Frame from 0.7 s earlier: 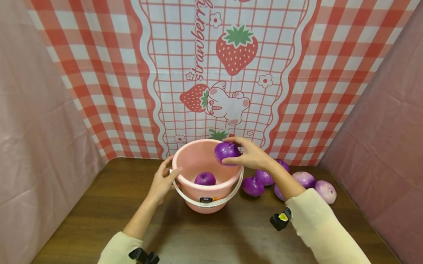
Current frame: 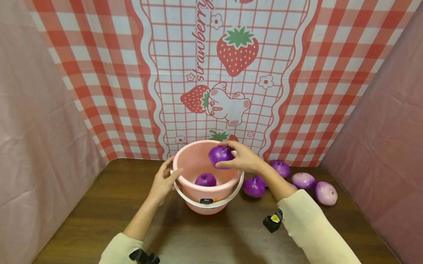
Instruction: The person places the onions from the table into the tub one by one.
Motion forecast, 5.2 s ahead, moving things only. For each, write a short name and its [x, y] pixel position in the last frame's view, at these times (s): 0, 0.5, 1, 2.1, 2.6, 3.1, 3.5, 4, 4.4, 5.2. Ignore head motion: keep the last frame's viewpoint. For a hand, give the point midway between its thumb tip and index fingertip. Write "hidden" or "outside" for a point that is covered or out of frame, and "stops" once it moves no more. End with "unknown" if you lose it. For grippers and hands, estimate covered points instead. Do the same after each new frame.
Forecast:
dark purple onion: [221, 157] [216, 159] [213, 160] [214, 177] hidden hidden hidden hidden hidden hidden
right hand: [221, 155] [217, 156] [213, 158] [211, 157] [214, 154] [217, 153] [220, 150] [227, 147] [234, 148] [245, 150]

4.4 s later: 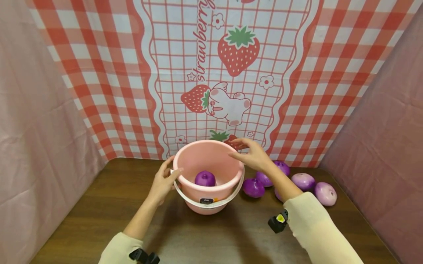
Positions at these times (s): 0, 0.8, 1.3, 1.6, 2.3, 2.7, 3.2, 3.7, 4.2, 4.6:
right hand: [234, 148] [245, 150] [254, 153] [259, 155] [267, 159] [270, 161] [279, 165] [283, 169] [286, 173] [288, 176]

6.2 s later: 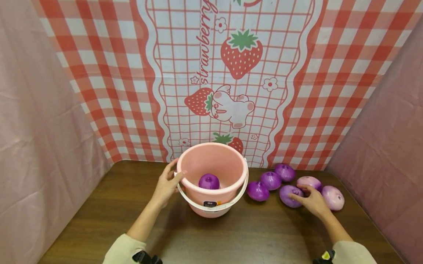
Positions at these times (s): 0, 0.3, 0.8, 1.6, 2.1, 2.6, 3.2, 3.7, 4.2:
light purple onion: [291, 196] [291, 196] [292, 195] [295, 194] [297, 192] [295, 189] [292, 185] [291, 182] [289, 180]
right hand: [298, 190] [297, 191] [297, 191] [301, 190] [302, 187] [300, 184] [298, 179] [297, 176] [295, 174]

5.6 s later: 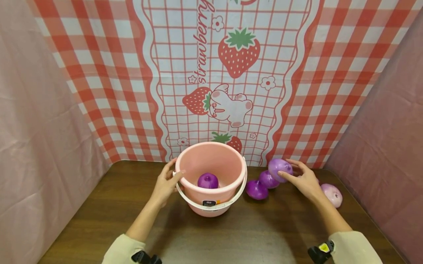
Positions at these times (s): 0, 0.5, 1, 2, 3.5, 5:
light purple onion: [280, 170] [276, 168] [275, 164] [268, 160] [263, 156] [252, 153]
right hand: [286, 165] [283, 163] [280, 160] [274, 155] [268, 151] [258, 149]

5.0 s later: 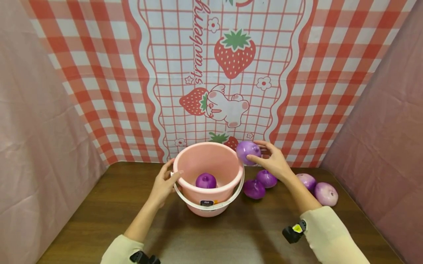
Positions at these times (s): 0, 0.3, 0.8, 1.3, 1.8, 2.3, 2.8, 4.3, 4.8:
light purple onion: [249, 153] [246, 152] [243, 151] [240, 150] [237, 151] [234, 151] [231, 152] [220, 152] [216, 153]

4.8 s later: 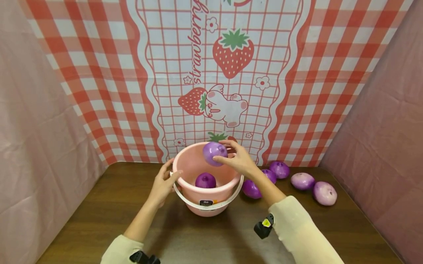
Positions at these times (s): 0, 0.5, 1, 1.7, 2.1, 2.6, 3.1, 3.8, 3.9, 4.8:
light purple onion: [215, 153] [210, 155] [207, 156] [207, 156] [207, 156] [206, 158] [204, 161] [198, 186] stops
right hand: [220, 150] [215, 151] [212, 151] [211, 151] [211, 151] [208, 154] [206, 157] [216, 151] [218, 150] [238, 146]

